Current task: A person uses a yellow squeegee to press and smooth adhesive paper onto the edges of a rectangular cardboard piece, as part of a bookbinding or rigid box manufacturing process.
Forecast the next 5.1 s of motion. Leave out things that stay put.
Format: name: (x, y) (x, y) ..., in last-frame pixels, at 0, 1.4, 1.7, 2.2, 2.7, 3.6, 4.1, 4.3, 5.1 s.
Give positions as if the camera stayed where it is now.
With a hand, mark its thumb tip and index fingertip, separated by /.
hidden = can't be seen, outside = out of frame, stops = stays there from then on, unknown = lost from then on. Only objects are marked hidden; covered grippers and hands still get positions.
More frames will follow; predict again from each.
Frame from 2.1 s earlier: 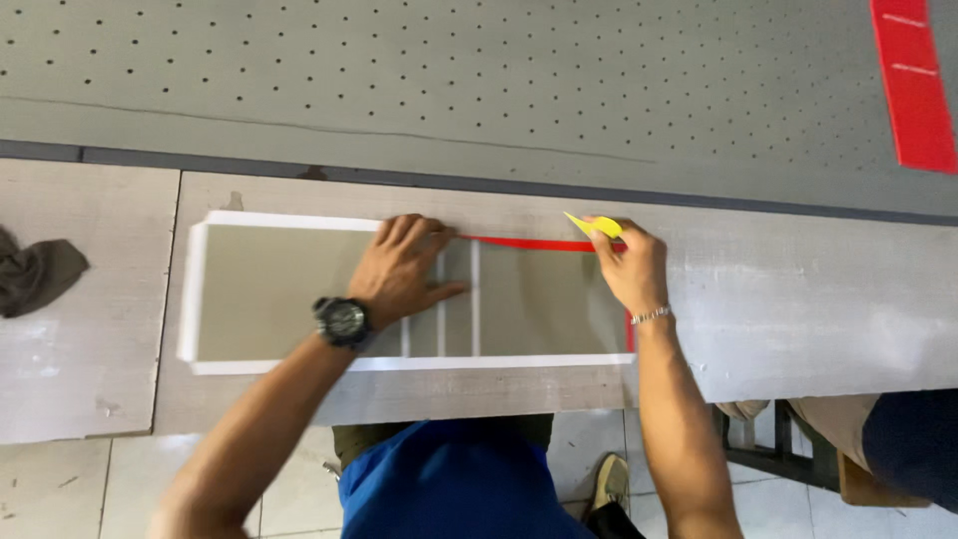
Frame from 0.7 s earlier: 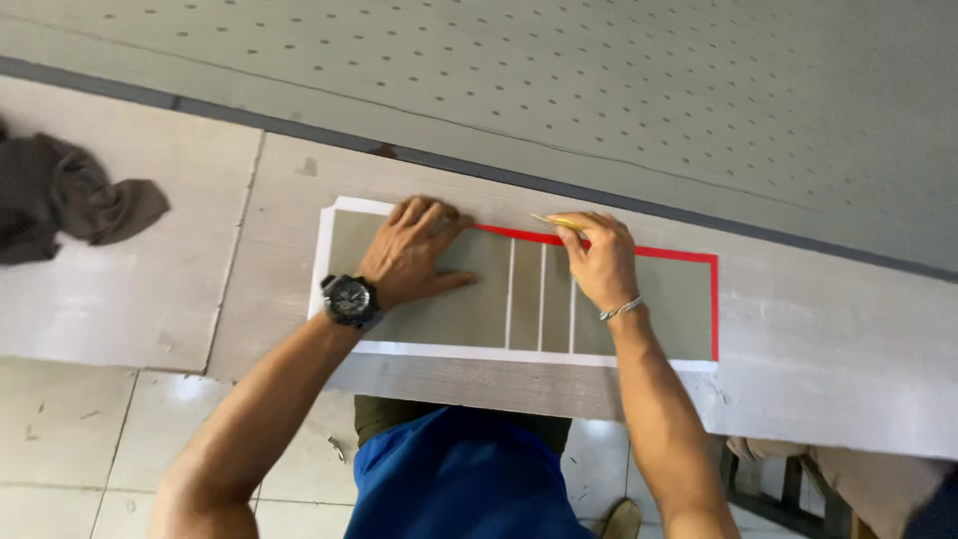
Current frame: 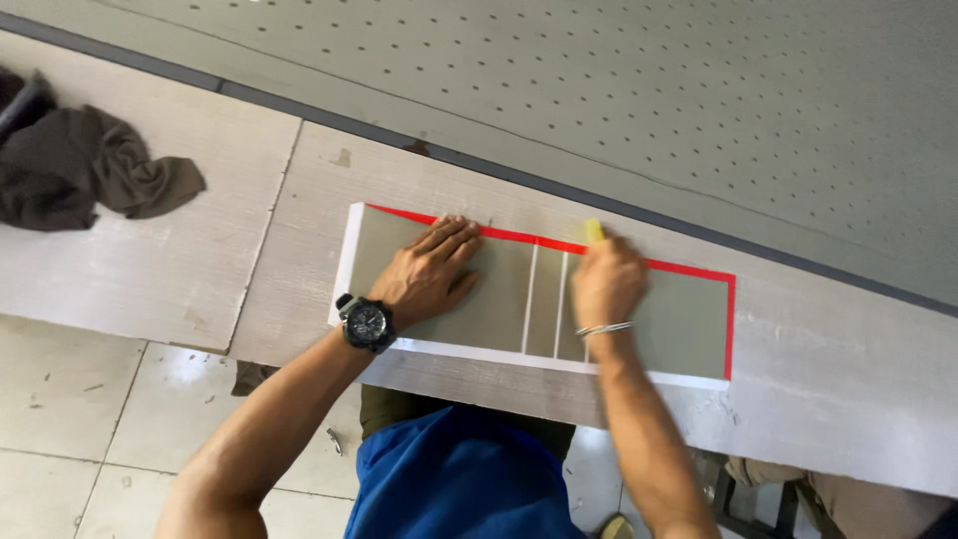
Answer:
yellow plastic squeegee: (594, 232) (653, 248) (790, 314) (841, 352) (760, 359) (701, 362) (735, 348) (664, 323) (685, 357)
grey cardboard cover with red paper: (539, 298) (536, 308) (547, 305) (558, 238) (481, 318) (469, 318) (462, 321) stops
left hand: (477, 275)/(481, 240) (360, 240)/(381, 233) (586, 308)/(575, 226) (559, 175)/(560, 182) (496, 430)/(496, 446) (666, 325)/(691, 296) (658, 309)/(668, 298) (663, 282)/(668, 292) (660, 269)/(663, 274)
right hand: (598, 247)/(604, 246) (646, 265)/(657, 249) (788, 316)/(793, 305) (840, 347)/(846, 340) (755, 356)/(759, 352) (701, 360)/(710, 369) (725, 346)/(734, 351) (667, 332)/(666, 317) (670, 358)/(665, 355)

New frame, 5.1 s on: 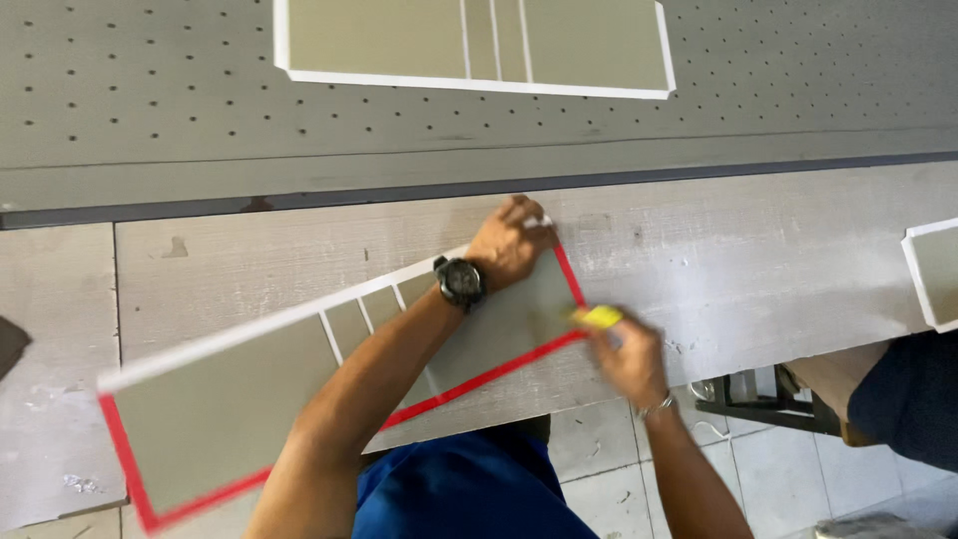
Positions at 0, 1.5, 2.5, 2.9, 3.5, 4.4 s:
yellow plastic squeegee: (597, 317) (701, 246) (528, 243) (521, 241) (491, 222) (451, 311)
grey cardboard cover with red paper: (367, 359) (269, 359) (265, 353) (266, 356) (279, 336) (275, 333)
grey cardboard cover with red paper: (482, 40) (685, 194) (706, 239) stops
left hand: (548, 237)/(555, 239) (426, 328)/(404, 267) (426, 325)/(406, 259) (426, 323)/(404, 268) (433, 300)/(403, 258) (407, 319)/(394, 275)
right hand: (583, 325)/(581, 321) (702, 238)/(698, 229) (530, 251)/(537, 244) (524, 244)/(531, 240) (486, 241)/(493, 232) (469, 308)/(441, 304)

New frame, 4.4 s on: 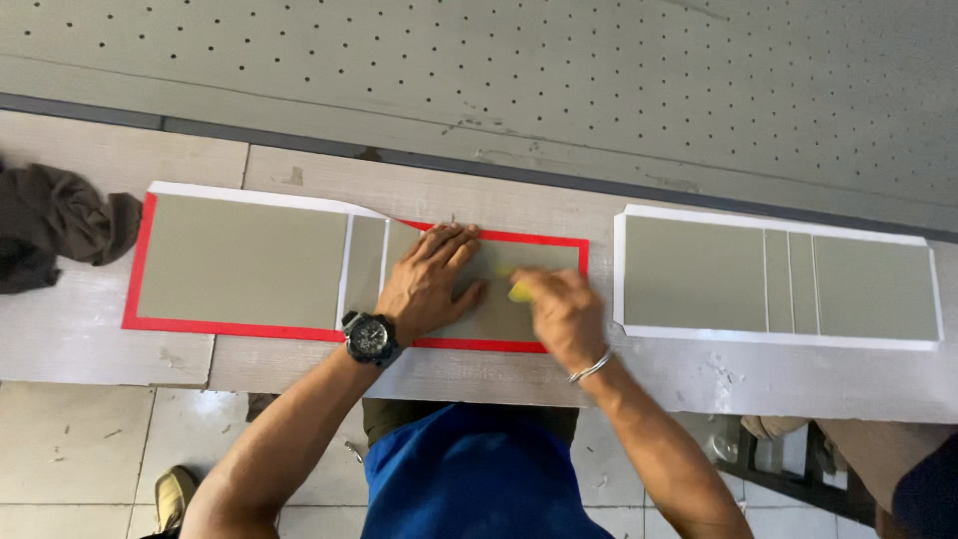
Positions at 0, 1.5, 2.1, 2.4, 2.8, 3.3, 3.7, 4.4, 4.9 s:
yellow plastic squeegee: (521, 289) (438, 247) (397, 260) (316, 231) (322, 233) (326, 259) (225, 293) (491, 261) (589, 304)
grey cardboard cover with red paper: (359, 274) (316, 278) (270, 296) (259, 304) (245, 308) (250, 332) (252, 333) (337, 321) (426, 318)
left hand: (482, 285)/(480, 242) (410, 253)/(387, 211) (322, 241)/(327, 203) (280, 246)/(288, 221) (270, 239)/(282, 230) (204, 270)/(212, 226) (168, 246)/(200, 239) (228, 248)/(187, 226) (204, 188)/(186, 208)
right hand: (538, 290)/(514, 280) (454, 252)/(433, 248) (409, 259)/(390, 259) (338, 229)/(312, 223) (340, 230)/(324, 229) (341, 256)/(322, 254) (235, 296)/(215, 292) (489, 270)/(498, 251) (589, 305)/(598, 314)

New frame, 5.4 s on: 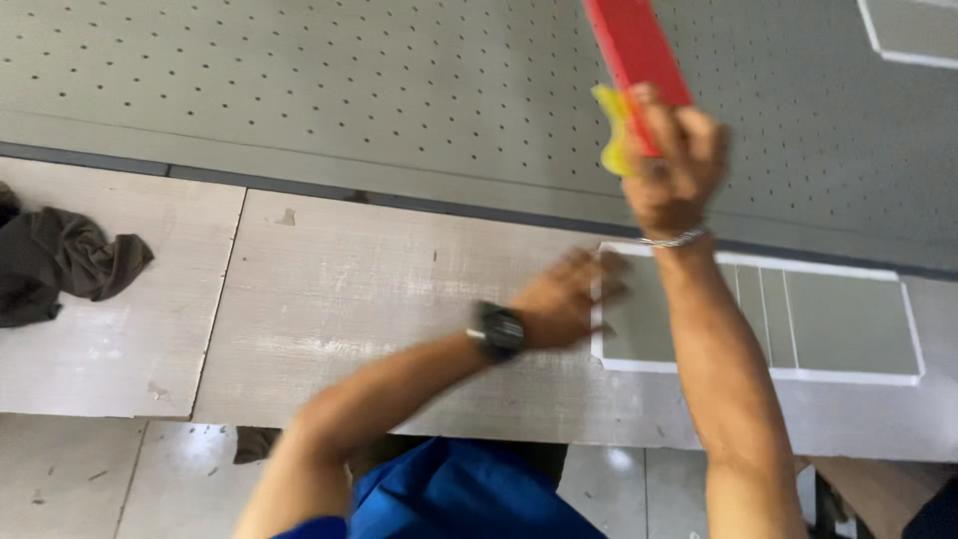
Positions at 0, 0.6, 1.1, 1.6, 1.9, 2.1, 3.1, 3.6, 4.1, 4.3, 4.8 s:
yellow plastic squeegee: (614, 130) (589, 177) (762, 389) (703, 455) (711, 409) (693, 371) (685, 339) (690, 310) (755, 361) (709, 301) (715, 287)
grey cardboard cover with red paper: (636, 60) (629, 70) outside stops
grey cardboard cover with red paper: (756, 314) (610, 317) (464, 356) (440, 361) (437, 360) (438, 360) (441, 357) (443, 357) (451, 338) stops
left hand: (611, 330)/(627, 293) (513, 375)/(515, 340) (443, 333)/(441, 332) (660, 338)/(688, 322) (652, 346)/(692, 338) (652, 341)/(672, 337) (673, 305)/(675, 304) (621, 341)/(602, 273) (619, 346)/(609, 293) (622, 345)/(616, 289) (625, 345)/(614, 299)
right hand: (624, 108)/(630, 113) (588, 179)/(594, 167) (756, 385)/(767, 386) (702, 445)/(706, 445) (705, 404)/(711, 405) (683, 376)/(688, 371) (694, 347)/(695, 349) (679, 313)/(677, 306) (738, 372)/(746, 366) (697, 306)/(703, 299) (697, 292)/(701, 287)

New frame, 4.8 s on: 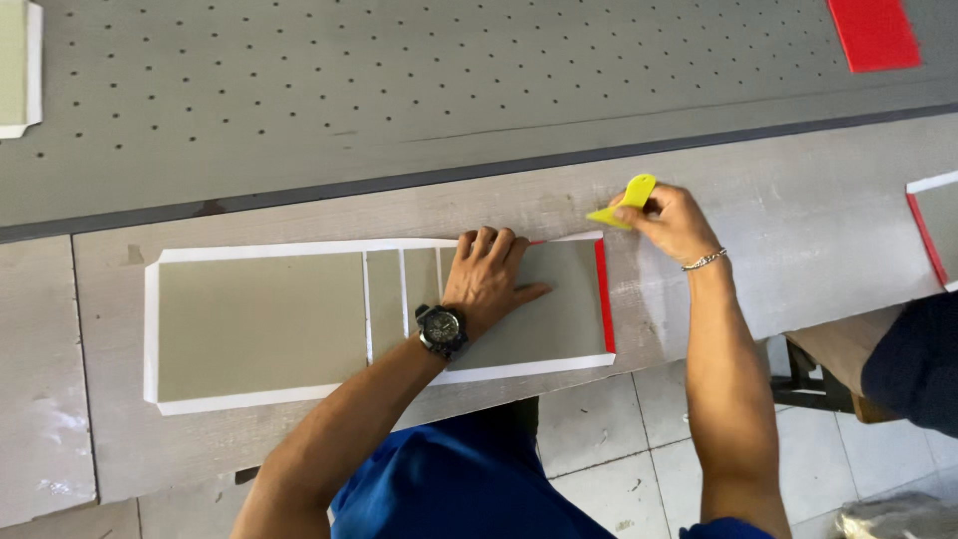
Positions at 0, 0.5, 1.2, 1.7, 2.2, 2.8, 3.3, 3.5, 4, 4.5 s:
yellow plastic squeegee: (626, 204) (586, 281) (554, 318) (550, 227) (526, 245) (506, 246) (434, 270) (447, 305) (384, 269) (305, 325)
grey cardboard cover with red paper: (389, 319) (384, 320) (381, 317) (476, 305) (479, 304) (482, 303) (471, 304) (471, 305) (472, 308) (450, 315)
left hand: (546, 291)/(523, 246) (531, 299)/(519, 254) (463, 311)/(459, 246) (509, 291)/(499, 236) (493, 306)/(482, 253) (485, 295)/(475, 258) (420, 301)/(401, 252) (408, 307)/(389, 258) (375, 304)/(370, 276) (276, 302)/(274, 279)
right hand: (608, 214)/(613, 207) (599, 298)/(572, 276) (564, 329)/(540, 314) (564, 231)/(555, 228) (538, 250)/(521, 244) (518, 269)/(508, 248) (441, 270)/(422, 268) (445, 309)/(430, 304) (397, 282)/(382, 265) (312, 324)/(294, 325)

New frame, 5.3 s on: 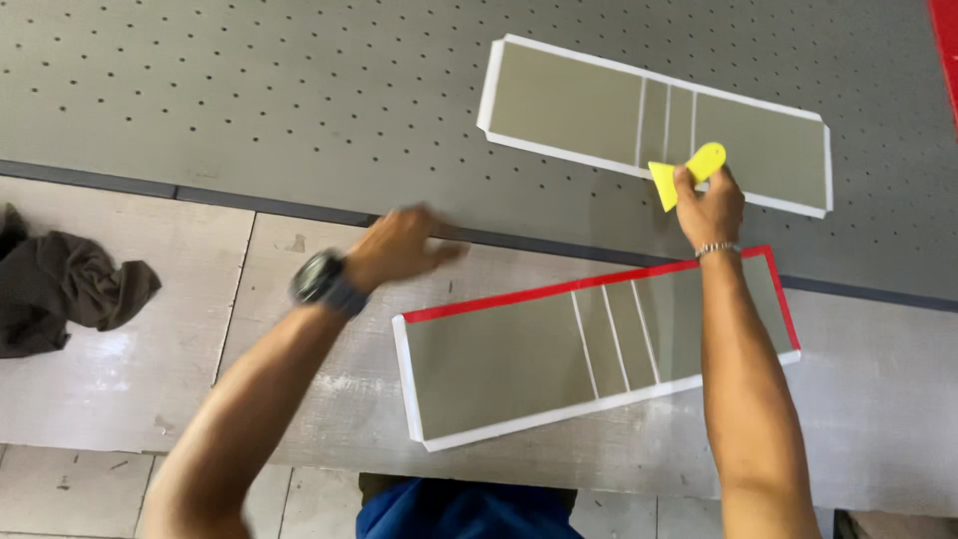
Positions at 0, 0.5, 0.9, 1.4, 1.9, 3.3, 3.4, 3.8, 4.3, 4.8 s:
yellow plastic squeegee: (686, 174) (661, 177) (498, 202) (617, 348) (660, 389) (688, 438) (772, 445) (798, 462) (792, 445) (768, 408)
grey cardboard cover with red paper: (602, 344) (602, 344) (602, 344) (607, 348) (613, 380) (576, 393) (563, 388) (550, 389) stops
grey cardboard cover with red paper: (659, 124) (682, 138) (461, 137) (82, 253) (147, 235) stops
left hand: (465, 251)/(459, 236) (541, 130)/(505, 121) (230, 114)/(195, 98) outside (473, 286)/(466, 213) (685, 412)/(707, 395) (684, 401)/(692, 386) (736, 381)/(785, 369) (738, 385)/(774, 376) (759, 375)/(758, 375)
right hand: (683, 169)/(697, 165) (659, 170)/(667, 177) (500, 198)/(499, 169) (615, 350)/(616, 310) (666, 387)/(662, 355) (694, 442)/(702, 440) (759, 440)/(768, 442) (794, 462)/(796, 460) (786, 443)/(795, 447) (758, 405)/(763, 409)

